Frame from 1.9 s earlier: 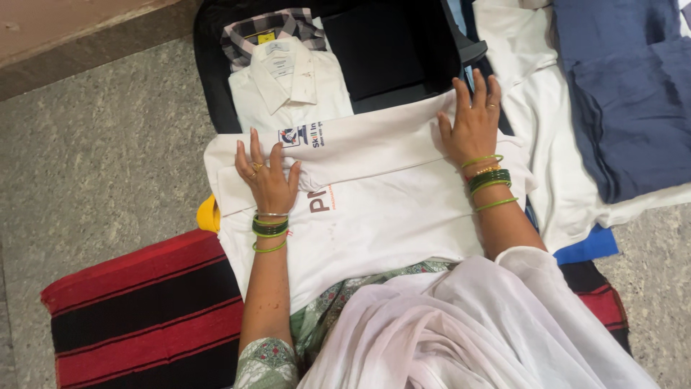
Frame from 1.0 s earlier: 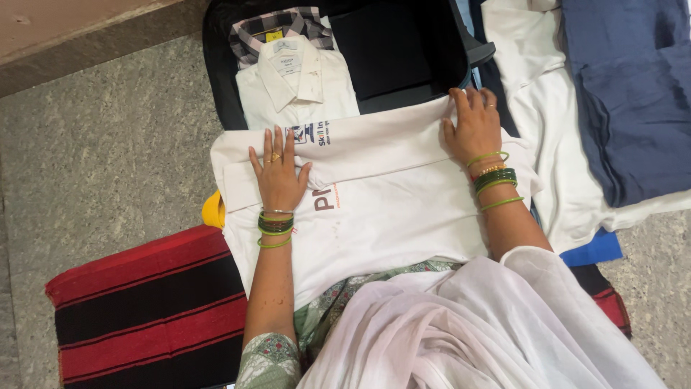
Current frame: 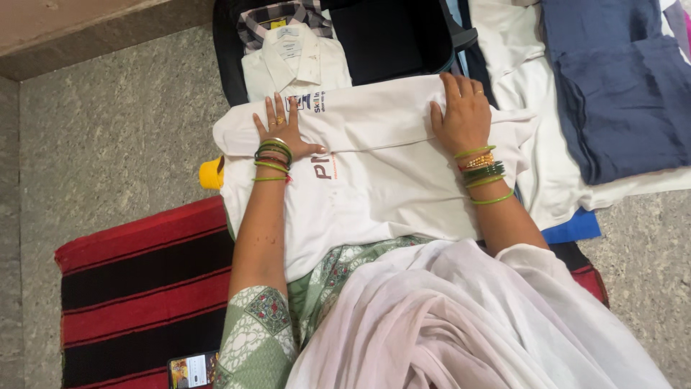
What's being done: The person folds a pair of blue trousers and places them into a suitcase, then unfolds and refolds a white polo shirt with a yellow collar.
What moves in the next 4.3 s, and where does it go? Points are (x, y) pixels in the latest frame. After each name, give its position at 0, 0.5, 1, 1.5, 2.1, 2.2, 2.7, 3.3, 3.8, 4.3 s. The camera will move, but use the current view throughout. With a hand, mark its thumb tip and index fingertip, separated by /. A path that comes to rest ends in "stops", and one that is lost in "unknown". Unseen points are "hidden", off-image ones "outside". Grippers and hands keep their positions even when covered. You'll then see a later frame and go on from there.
white polo shirt with yellow collar: (373, 171) (362, 170) (363, 176) (361, 166) stops
left hand: (324, 154)/(290, 97) (319, 155)/(285, 103) (317, 150)/(287, 103) (297, 126)/(285, 102) (295, 116)/(289, 122) (297, 117)/(290, 124) (296, 119)/(290, 121) (297, 120)/(291, 119) (299, 122)/(290, 116) (292, 161)/(280, 136)
right hand: (435, 105)/(444, 73) (450, 100)/(449, 81) (432, 119)/(426, 108) (440, 68)/(441, 51) (437, 68)/(434, 65) (438, 67)/(434, 64) (438, 67)/(433, 65) stops

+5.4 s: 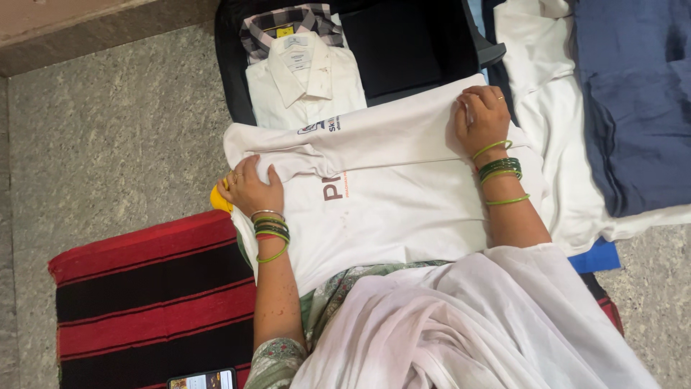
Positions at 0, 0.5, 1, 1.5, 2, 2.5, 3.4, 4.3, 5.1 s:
left hand: (270, 169)/(257, 159) (270, 169)/(246, 154) (257, 171)/(249, 160) (250, 174)/(248, 164) (245, 173)/(238, 169) (243, 177)/(234, 171) (255, 169)/(236, 160) (273, 166)/(244, 155) (274, 168)/(244, 156)
right hand: (463, 106)/(461, 100) (408, 174)/(402, 150) (451, 129)/(451, 122) (508, 120)/(501, 107) (503, 116)/(501, 103) (505, 116)/(501, 105) (511, 102)/(504, 92) (508, 102)/(506, 98) (513, 103)/(513, 98)

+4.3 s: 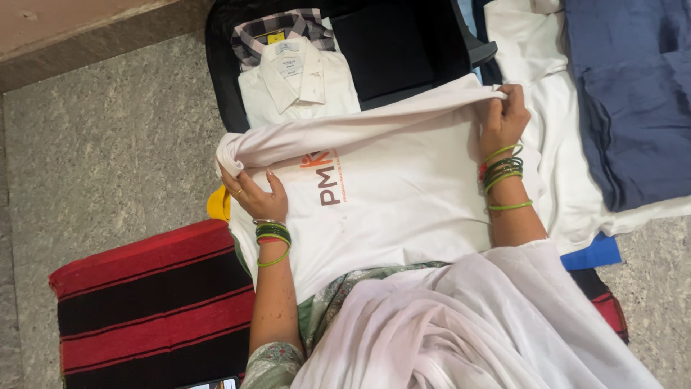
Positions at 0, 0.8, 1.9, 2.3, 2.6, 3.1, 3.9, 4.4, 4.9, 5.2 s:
white polo shirt with yellow collar: (378, 186) (377, 187) (378, 153) stops
left hand: (267, 171)/(237, 161) (268, 173)/(237, 163) (254, 114)/(226, 72) (267, 121)/(225, 91) (267, 119)/(225, 91) (263, 117)/(227, 87) (260, 111)/(239, 65) (261, 116)/(236, 83) (257, 119)/(243, 111) (257, 119)/(227, 100)
right hand: (499, 98)/(497, 95) (503, 99)/(504, 95) (446, 58)/(475, 12) (441, 68)/(460, 27) (439, 66)/(462, 19) (430, 68)/(460, 13) (437, 62)/(452, 16) (444, 60)/(454, 20) (438, 63)/(452, 20) (440, 65)/(451, 19)

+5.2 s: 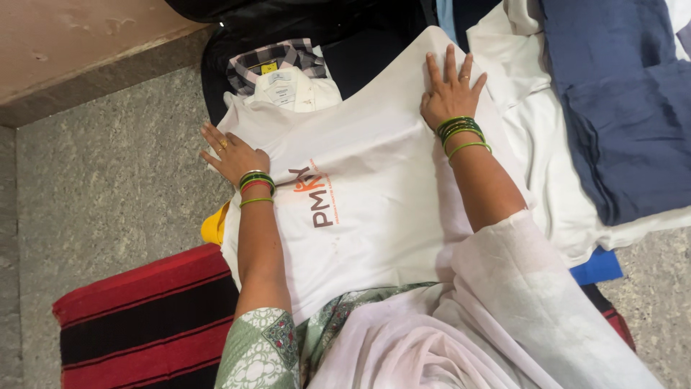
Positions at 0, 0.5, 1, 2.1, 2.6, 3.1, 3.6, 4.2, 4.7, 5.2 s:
left hand: (254, 152)/(225, 135) (255, 149)/(215, 125) (250, 145)/(212, 117) (257, 153)/(233, 121) (259, 157)/(244, 132) (258, 155)/(247, 147) (263, 148)/(251, 144) (262, 146)/(248, 142) (256, 149)/(245, 146) (370, 133)/(355, 122)
right hand: (426, 96)/(434, 54) (425, 94)/(439, 52) (433, 92)/(440, 57) (435, 91)/(443, 54) (437, 98)/(446, 65) (434, 92)/(439, 53) (438, 93)/(443, 58) (435, 93)/(442, 61) (429, 90)/(431, 51) (437, 93)/(441, 69)

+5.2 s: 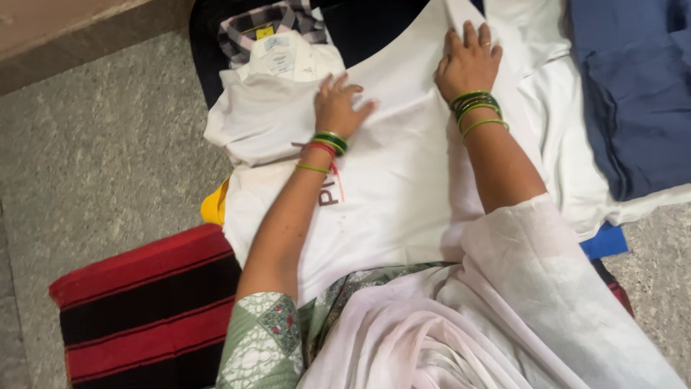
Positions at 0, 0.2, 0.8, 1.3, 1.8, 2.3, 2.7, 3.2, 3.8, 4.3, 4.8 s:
white polo shirt with yellow collar: (378, 162) (383, 163) (384, 156) (376, 154) (373, 157) (375, 153) (371, 155) (384, 162) (389, 167) (402, 148) (407, 143)
left hand: (373, 105)/(357, 93) (385, 113)/(357, 93) (376, 122)/(357, 91) (349, 115)/(350, 106) (355, 121)/(356, 114) (334, 106)/(335, 104) (206, 141)/(216, 142) (255, 212)/(206, 197) (285, 264)/(276, 244) (408, 260)/(399, 216) (257, 178)/(270, 155)
right hand: (448, 59)/(453, 30) (449, 59)/(451, 35) (375, 118)/(373, 110) (380, 123)/(378, 124) (384, 126)/(378, 125) (382, 125)/(378, 125) (376, 113)/(373, 102) (460, 140)/(475, 99) (539, 193)/(560, 178) (391, 236)/(387, 190) (476, 201)/(468, 181)

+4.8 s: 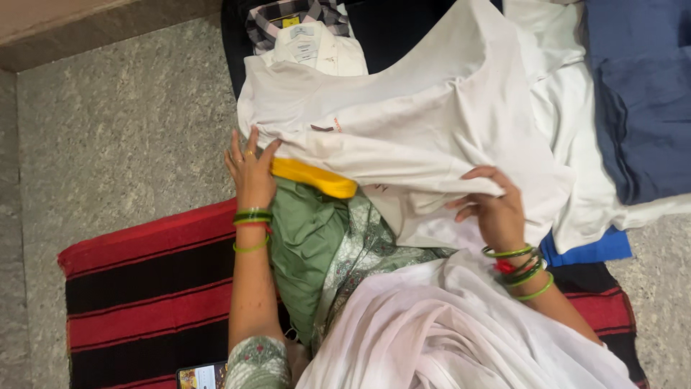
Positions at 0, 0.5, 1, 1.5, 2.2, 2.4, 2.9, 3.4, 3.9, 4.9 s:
white polo shirt with yellow collar: (410, 140) (418, 131) (424, 129) (516, 214) (468, 269) (429, 146) (385, 138) (399, 154) (390, 187) (390, 187)
left hand: (263, 167)/(277, 145) (280, 148)/(281, 144) (316, 169)/(312, 160) (379, 166)/(370, 140) (352, 104)/(316, 53) (317, 92)/(262, 35) (317, 201)/(300, 171) (272, 236)/(274, 223) (306, 236)/(299, 212) (372, 144)/(349, 111)
right hand: (475, 198)/(468, 178) (419, 180)/(428, 145) (453, 160)/(458, 149) (486, 125)/(504, 102) (484, 67)/(516, 17) (493, 53)/outside (492, 160)/(511, 136) (557, 201)/(554, 194) (506, 219)/(501, 179) (389, 125)/(408, 85)

